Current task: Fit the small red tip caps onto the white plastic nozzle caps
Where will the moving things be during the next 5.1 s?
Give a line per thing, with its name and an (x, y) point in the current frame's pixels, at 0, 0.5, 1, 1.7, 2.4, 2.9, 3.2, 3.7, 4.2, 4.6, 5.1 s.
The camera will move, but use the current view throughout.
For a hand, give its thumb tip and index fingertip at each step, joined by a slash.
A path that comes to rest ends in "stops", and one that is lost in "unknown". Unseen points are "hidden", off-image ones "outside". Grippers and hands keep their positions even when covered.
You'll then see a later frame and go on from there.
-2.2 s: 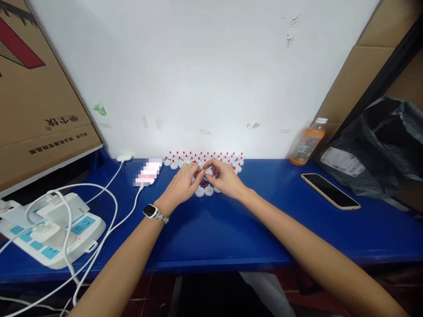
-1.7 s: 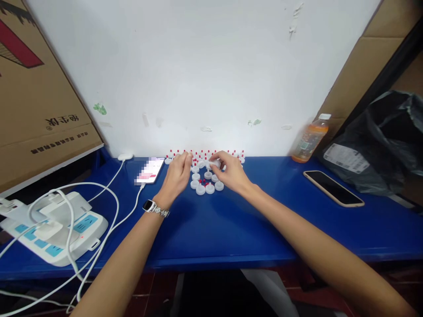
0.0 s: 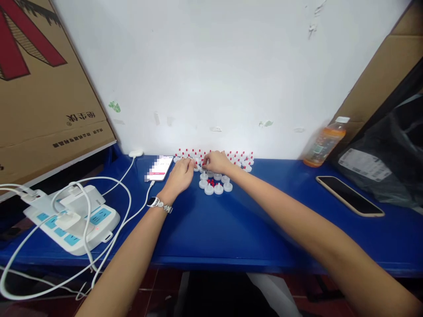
white plastic nozzle cap: hidden (219, 168) (223, 165) (240, 164) (227, 167) hidden hidden hidden hidden hidden hidden
white plastic nozzle cap: hidden hidden hidden hidden hidden hidden (224, 170) (241, 158) (208, 165) (196, 169) (195, 167)
left hand: (194, 160)/(196, 170) (215, 169)/(211, 174) (217, 161)/(216, 173) (220, 172)/(217, 176) (214, 172)/(212, 174) (217, 169)/(215, 172) (219, 171)/(216, 177) (210, 162)/(208, 173) (196, 158)/(200, 166) (192, 160)/(195, 168) (189, 158)/(195, 167)
right hand: (203, 167)/(205, 166) (218, 171)/(214, 167) (222, 168)/(216, 163) (235, 164)/(235, 162) (229, 163)/(230, 162) (227, 163)/(224, 161) (222, 174)/(218, 168) (237, 159)/(235, 156) (212, 164)/(210, 164) (201, 169)/(199, 171) (194, 165)/(196, 163)

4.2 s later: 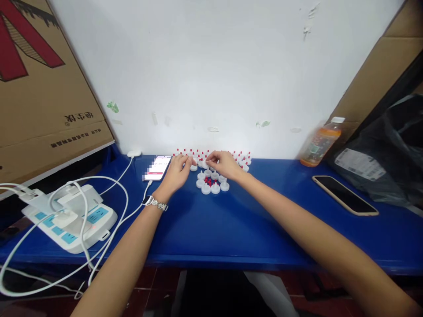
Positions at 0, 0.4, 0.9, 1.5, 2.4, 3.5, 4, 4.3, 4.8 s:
white plastic nozzle cap: (206, 165) (194, 168) (193, 166) hidden hidden hidden hidden hidden hidden
white plastic nozzle cap: hidden hidden hidden (216, 168) (237, 178) (233, 183) (233, 183) hidden hidden
left hand: (193, 158)/(197, 165) (189, 159)/(193, 168) (187, 157)/(192, 166) (210, 167)/(206, 171) (214, 167)/(211, 177) (207, 164)/(207, 174) (201, 162)/(199, 171) (207, 163)/(203, 171) (210, 163)/(210, 172)
right hand: (209, 163)/(207, 163) (198, 168)/(196, 170) (192, 165)/(194, 162) (214, 169)/(213, 166) (232, 176)/(232, 177) (220, 165)/(218, 165) (214, 158)/(214, 158) (214, 159)/(212, 156) (215, 168)/(212, 167)

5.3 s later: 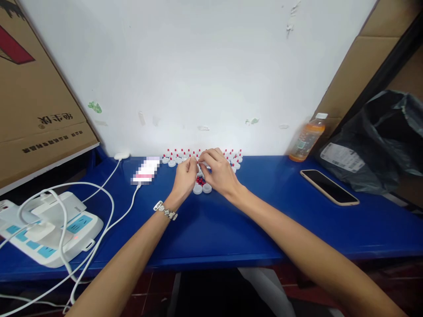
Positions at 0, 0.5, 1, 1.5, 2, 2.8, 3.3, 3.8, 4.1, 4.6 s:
white plastic nozzle cap: (204, 166) (202, 165) (204, 166) (202, 166) (225, 159) (182, 180) (184, 186) stops
left hand: (196, 156)/(194, 171) (197, 159)/(197, 171) (200, 155)/(200, 170) (197, 156)/(194, 171) (189, 153)/(191, 164) (175, 156)/(179, 163) (182, 161)/(184, 168) (189, 165)/(190, 172) stops
right hand: (204, 164)/(197, 166) (204, 164)/(200, 167) (206, 162)/(201, 166) (205, 160)/(201, 168) (223, 159)/(222, 159) (185, 176)/(184, 178) (199, 162)/(199, 165) (206, 168)/(207, 165) (205, 168)/(207, 164) (209, 169)/(207, 165)

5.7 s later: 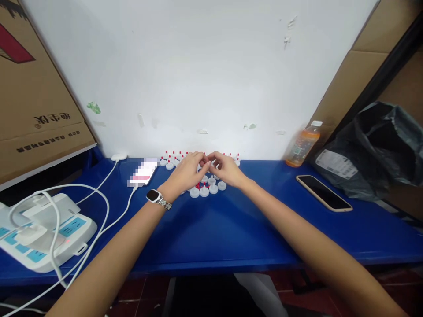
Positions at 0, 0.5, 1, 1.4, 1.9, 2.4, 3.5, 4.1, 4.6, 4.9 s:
white plastic nozzle cap: (210, 165) (221, 164) (210, 168) (208, 169) (210, 171) (211, 175) hidden hidden hidden hidden
left hand: (208, 164)/(206, 167) (196, 153)/(193, 167) (200, 175)/(200, 176) (205, 174)/(205, 176) (205, 170)/(206, 171) (203, 171)/(202, 170) (197, 165)/(197, 166) (195, 170)/(195, 172) stops
right hand: (209, 167)/(207, 163) (218, 166)/(214, 165) (209, 166)/(208, 167) (207, 169)/(206, 171) (211, 170)/(211, 169) (211, 175)/(211, 173) (216, 174)/(215, 174) (203, 171)/(202, 171) (219, 165)/(219, 168) (211, 163)/(212, 163)

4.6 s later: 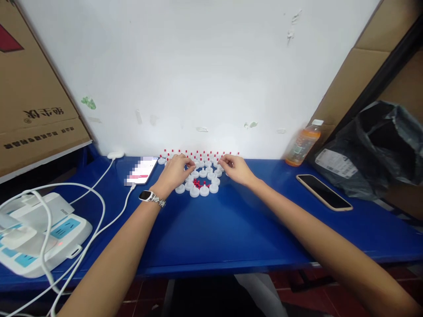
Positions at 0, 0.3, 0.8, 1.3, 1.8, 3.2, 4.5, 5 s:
white plastic nozzle cap: hidden hidden (211, 165) (229, 163) (229, 177) (226, 183) stops
left hand: (195, 166)/(194, 169) (196, 168)/(195, 171) (204, 163)/(200, 166) (199, 154)/(196, 167) (206, 173)/(203, 175) (200, 166)/(198, 172) (189, 162)/(189, 169) (190, 163)/(190, 170)
right hand: (220, 163)/(219, 167) (210, 162)/(211, 161) (211, 165)/(209, 162) (223, 163)/(222, 165) (222, 173)/(229, 173) (219, 168)/(218, 169) (213, 162)/(212, 163) (200, 160)/(201, 160)

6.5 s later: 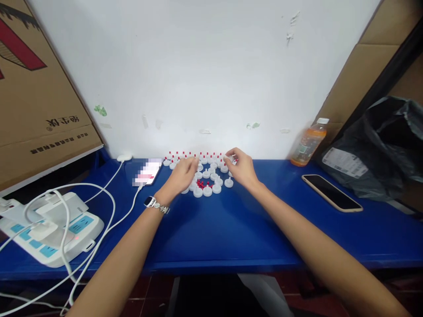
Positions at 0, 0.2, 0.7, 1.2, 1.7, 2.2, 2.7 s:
white plastic nozzle cap: (230, 159) (214, 163) (198, 166) (193, 168) hidden hidden hidden
white plastic nozzle cap: hidden hidden hidden hidden (199, 159) (211, 164) (212, 172)
left hand: (200, 160)/(197, 173) (206, 171)/(203, 178) (192, 164)/(191, 172) (186, 163)/(186, 169) (196, 164)/(196, 160) (206, 165)/(203, 174) (209, 168)/(206, 177)
right hand: (225, 159)/(223, 158) (216, 159)/(215, 157) (201, 164)/(202, 163) (190, 168)/(197, 166) (199, 155)/(199, 160) (212, 161)/(208, 165) (208, 176)/(207, 173)

